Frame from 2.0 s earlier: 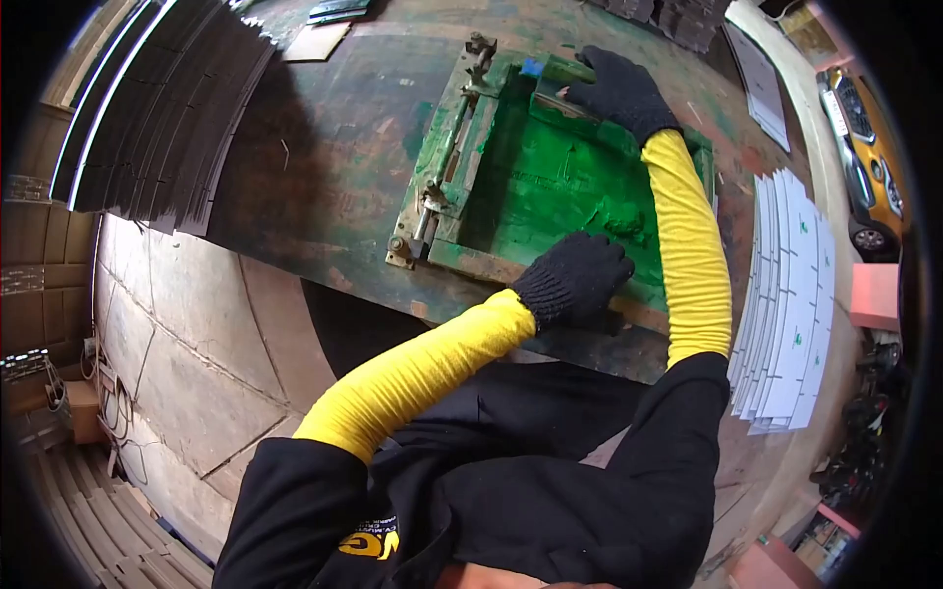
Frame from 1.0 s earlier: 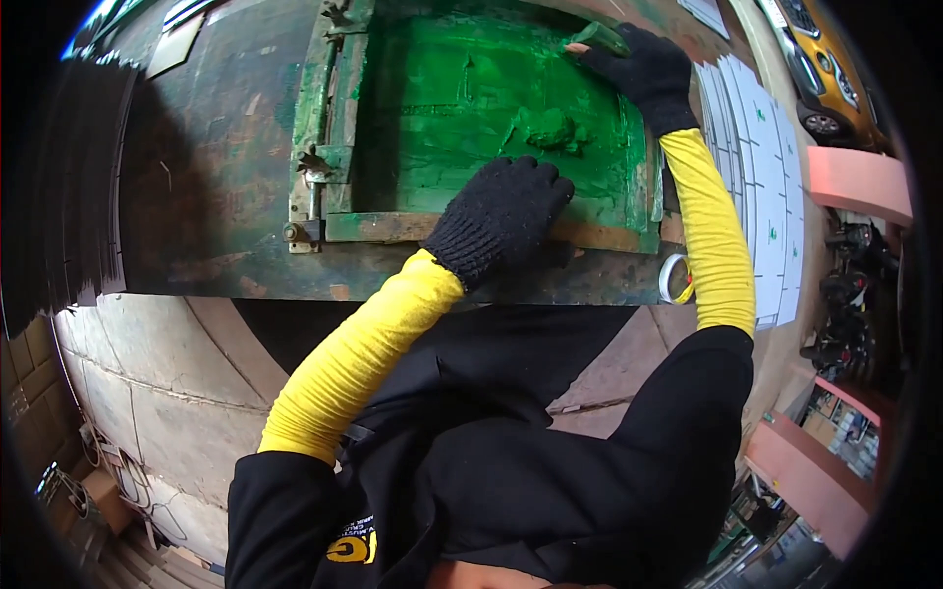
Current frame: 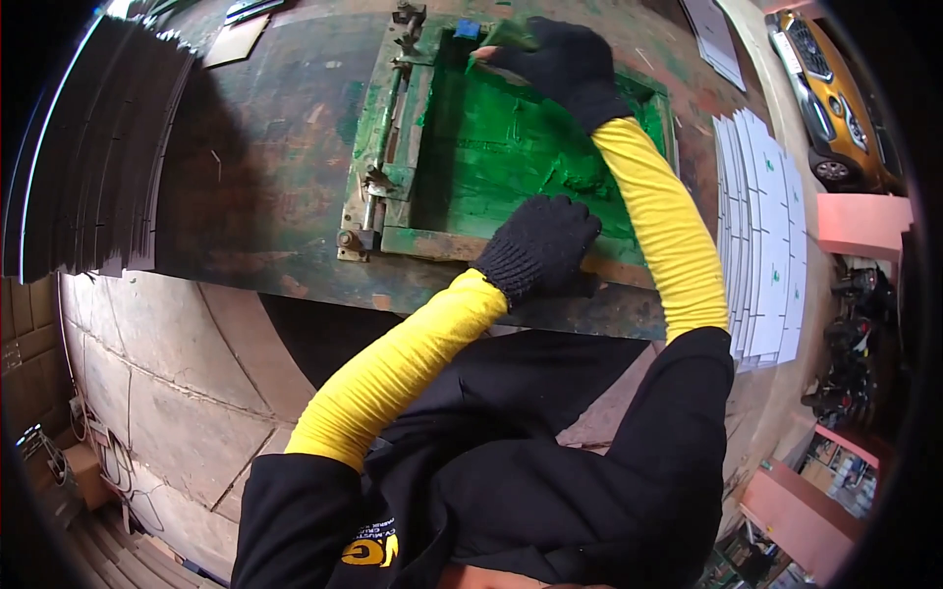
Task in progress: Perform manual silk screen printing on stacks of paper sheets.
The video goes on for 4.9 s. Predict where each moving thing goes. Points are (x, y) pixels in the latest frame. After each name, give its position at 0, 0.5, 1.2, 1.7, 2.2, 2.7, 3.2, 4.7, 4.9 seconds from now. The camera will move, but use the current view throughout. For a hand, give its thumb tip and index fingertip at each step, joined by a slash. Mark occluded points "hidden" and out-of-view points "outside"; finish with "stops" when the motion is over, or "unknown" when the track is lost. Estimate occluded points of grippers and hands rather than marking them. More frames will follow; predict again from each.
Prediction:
green-stained squeegee: (508, 47) (444, 93) (518, 53) (510, 45) (567, 15) stops
hinged wooden silk screen frame: (530, 152) (530, 152) (530, 152) (530, 152) (530, 152) (584, 115) (514, 47) (536, 50) (541, 54)
white slotted cardboard sheet: hidden hidden hidden hidden hidden hidden (534, 119) (769, 243) (774, 239)
left hand: (592, 283)/(583, 234) (594, 280)/(587, 243) (595, 286)/(588, 238) (593, 282)/(584, 242) (591, 283)/(583, 240) (599, 262)/(588, 239) (516, 234)/(490, 195) (500, 226)/(479, 173) (510, 229)/(491, 177)
right hand: (484, 57)/(525, 38) (446, 96)/(483, 65) (524, 36)/(564, 33) (487, 18)/(526, 22) (651, 48)/(670, 41) (690, 147)/(694, 133) (573, 192)/(567, 83) (779, 229)/(823, 231) (686, 202)/(707, 179)

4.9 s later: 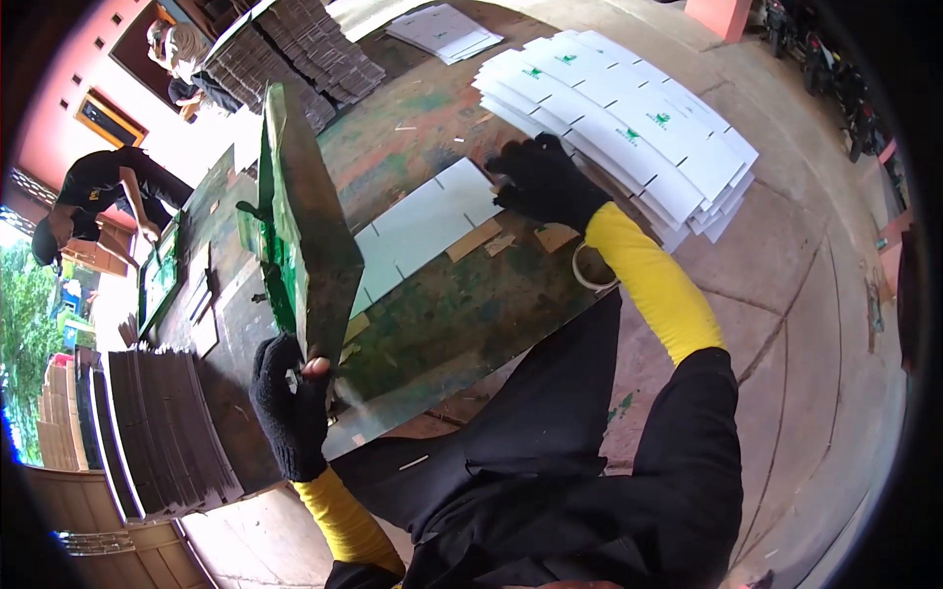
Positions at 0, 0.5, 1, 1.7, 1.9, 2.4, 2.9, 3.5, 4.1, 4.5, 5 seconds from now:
green-stained squeegee: (252, 230) (252, 230) (252, 230) (252, 230) (276, 256) (274, 254) (328, 237) (361, 239) (251, 298) (244, 351) (277, 276)
hinged wooden silk screen frame: (306, 236) (348, 225) (401, 256) (390, 275) stops
white slotted cardboard sheet: (417, 228) (457, 196) (480, 181) hidden hidden hidden hidden hidden hidden hidden hidden
left hand: (324, 359)/(292, 345) (374, 343)/(344, 330) (457, 333)/(435, 319) (475, 327)/(446, 306) (478, 325)/(448, 302) (480, 324)/(453, 296) (477, 324)/(448, 300) (479, 320)/(448, 300) stops
right hand: (502, 187)/(497, 152) (508, 203)/(496, 189) (511, 195)/(503, 191) (321, 219)/(317, 172) (319, 229)/(308, 190) (348, 215)/(355, 182) (389, 205)/(403, 173) (401, 193)/(425, 176) (298, 278)/(307, 236) (302, 308)/(316, 272) (310, 234)/(326, 201)

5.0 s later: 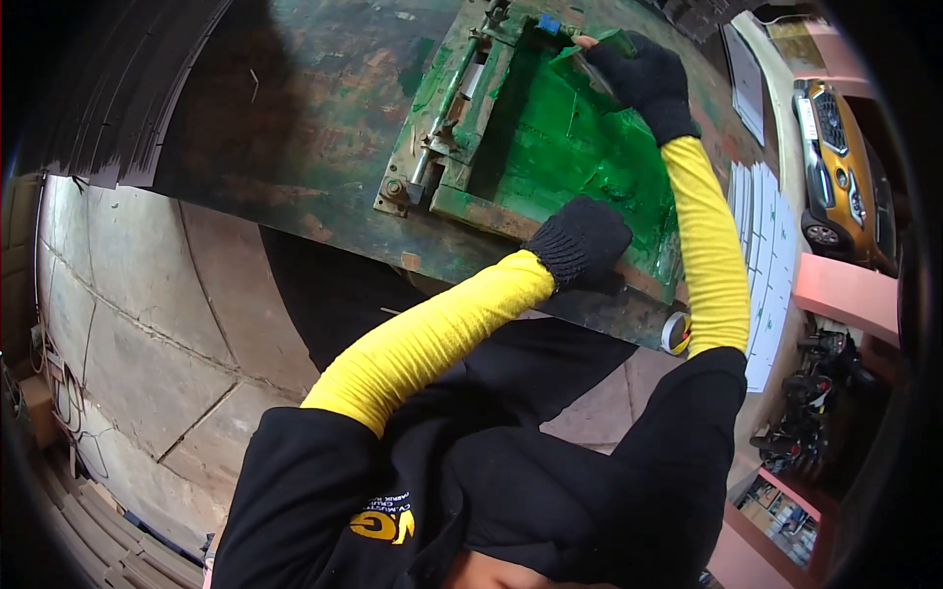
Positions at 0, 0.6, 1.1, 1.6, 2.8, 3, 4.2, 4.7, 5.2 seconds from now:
green-stained squeegee: (594, 68) (625, 38) (625, 38) (625, 38) (625, 38) (625, 38) (625, 38) (625, 38) (595, 58)
hinged wooden silk screen frame: (572, 153) (572, 153) (617, 146) (581, 71) (620, 70) (613, 63) (607, 160) (581, 157) (571, 154)
white slotted cardboard sheet: hidden hidden hidden (585, 137) (798, 267) (791, 285) (775, 286) stops
left hand: (613, 283)/(608, 245) (611, 286)/(603, 252) (625, 282)/(623, 246) (579, 233)/(577, 181) (590, 220)/(575, 167) (586, 220)/(568, 169) (600, 267)/(604, 246) (602, 281)/(590, 243) (611, 285)/(597, 244)
right hand: (581, 52)/(612, 52) outside (720, 169)/(716, 158) (571, 180)/(587, 98) (777, 287)/(815, 282) (778, 293)/(808, 299) (664, 230)/(659, 221) (690, 184)/(696, 170) (562, 42)/(589, 19)

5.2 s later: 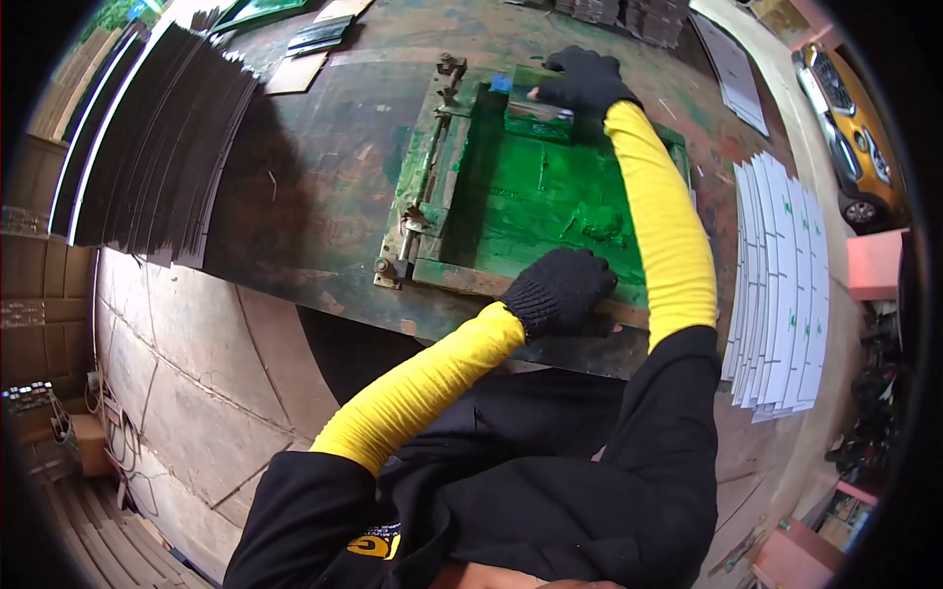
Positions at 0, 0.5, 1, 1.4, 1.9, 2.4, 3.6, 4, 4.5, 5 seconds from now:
green-stained squeegee: (539, 103) (570, 121) (620, 151) (614, 207) (579, 138) (466, 127) (531, 97) (553, 97) stops
hinged wooden silk screen frame: (560, 199) (560, 199) (560, 199) (560, 199) (560, 199) (560, 199) (560, 199) (560, 199) (572, 175) (451, 52)
left hand: (614, 327)/(595, 287) (616, 326)/(605, 290) (619, 333)/(608, 295) (618, 326)/(608, 293) (615, 327)/(605, 291) (616, 329)/(611, 295) (618, 332)/(609, 298) (610, 337)/(603, 303) (549, 297)/(563, 242) (473, 252)/(439, 217)
right hand: (530, 93)/(554, 61) (579, 122)/(609, 113) (629, 155)/(657, 146) (621, 212)/(651, 198) (585, 119)/(612, 115) (477, 122)/(515, 109) (524, 79)/(559, 77) (726, 85)/(722, 74) (654, 206)/(675, 159) (571, 223)/(591, 137)

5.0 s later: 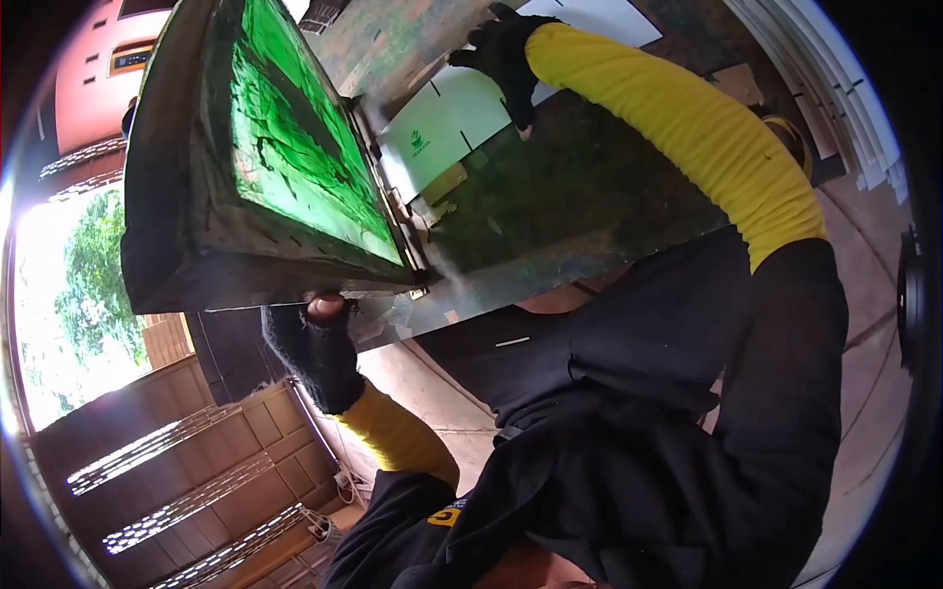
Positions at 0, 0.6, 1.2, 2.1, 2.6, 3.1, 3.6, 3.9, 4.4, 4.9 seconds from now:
green-stained squeegee: (333, 97) (333, 97) (333, 97) (327, 137) (305, 236) (318, 258) (325, 161) (330, 124) (244, 142) (244, 142)
hinged wooden silk screen frame: (280, 147) (464, 73) (495, 111) (503, 112) (503, 112) (503, 112) (503, 112) (503, 112) (503, 112) (449, 76)
white slotted cardboard sheet: (494, 91) (547, 42) outside hidden hidden hidden hidden hidden hidden (612, 8)
left hand: (324, 283)/(306, 275) (481, 230)/(434, 202) (598, 194)/(566, 164) (613, 189)/(585, 157) (615, 181)/(600, 164) (618, 166)/(600, 149) (618, 177)/(597, 154) (620, 188)/(597, 158) (595, 200)/(569, 170) (470, 235)/(418, 204)
right hand: (523, 117)/(453, 41) outside (670, 18)/(661, 13) (384, 83)/(389, 39) (394, 147)/(387, 115) (412, 167)/(403, 138) (380, 56)/(404, 27) (366, 53)/(402, 20) outside (548, 108)/(491, 34)

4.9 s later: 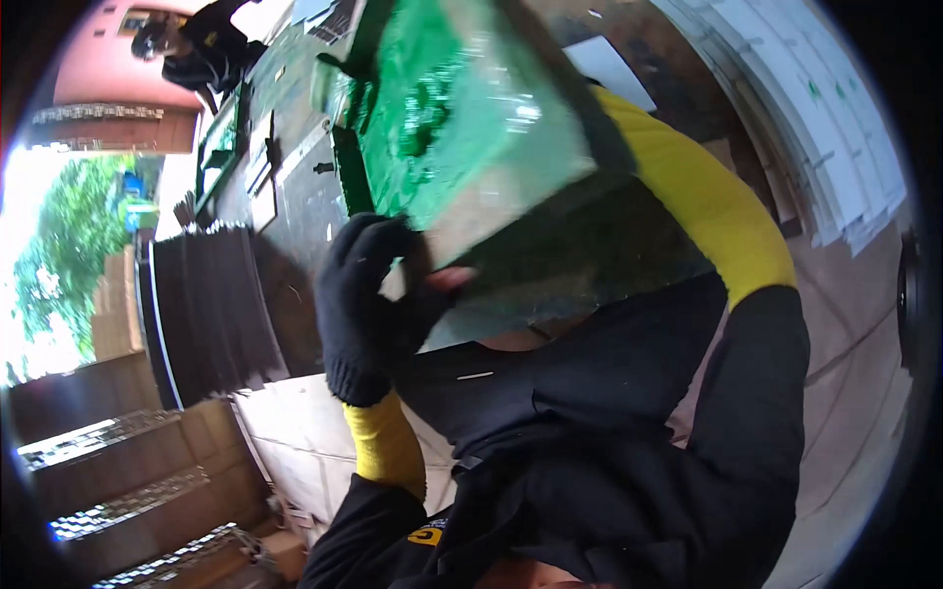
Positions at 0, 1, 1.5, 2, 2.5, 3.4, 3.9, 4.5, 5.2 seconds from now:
hinged wooden silk screen frame: (449, 118) (294, 138) (345, 111) (362, 108) (460, 130) (485, 140) (477, 150) stops
white slotted cardboard sheet: (607, 71) (528, 36) outside (767, 20) stops
roll of tape: (740, 215) (740, 215) (740, 215) (740, 215) (738, 221) (437, 305) (437, 305) hidden hidden
left hand: (461, 277)/(417, 242) (330, 294)/(304, 272) (342, 284)/(305, 281) (380, 275)/(334, 269) (529, 248)/(480, 230) (580, 243)/(545, 210) (416, 138)/(392, 113) (329, 16)/(304, 35) (312, 28)/(297, 45)
right hand: (531, 160)/(489, 80) (531, 115)/(434, 24) unknown

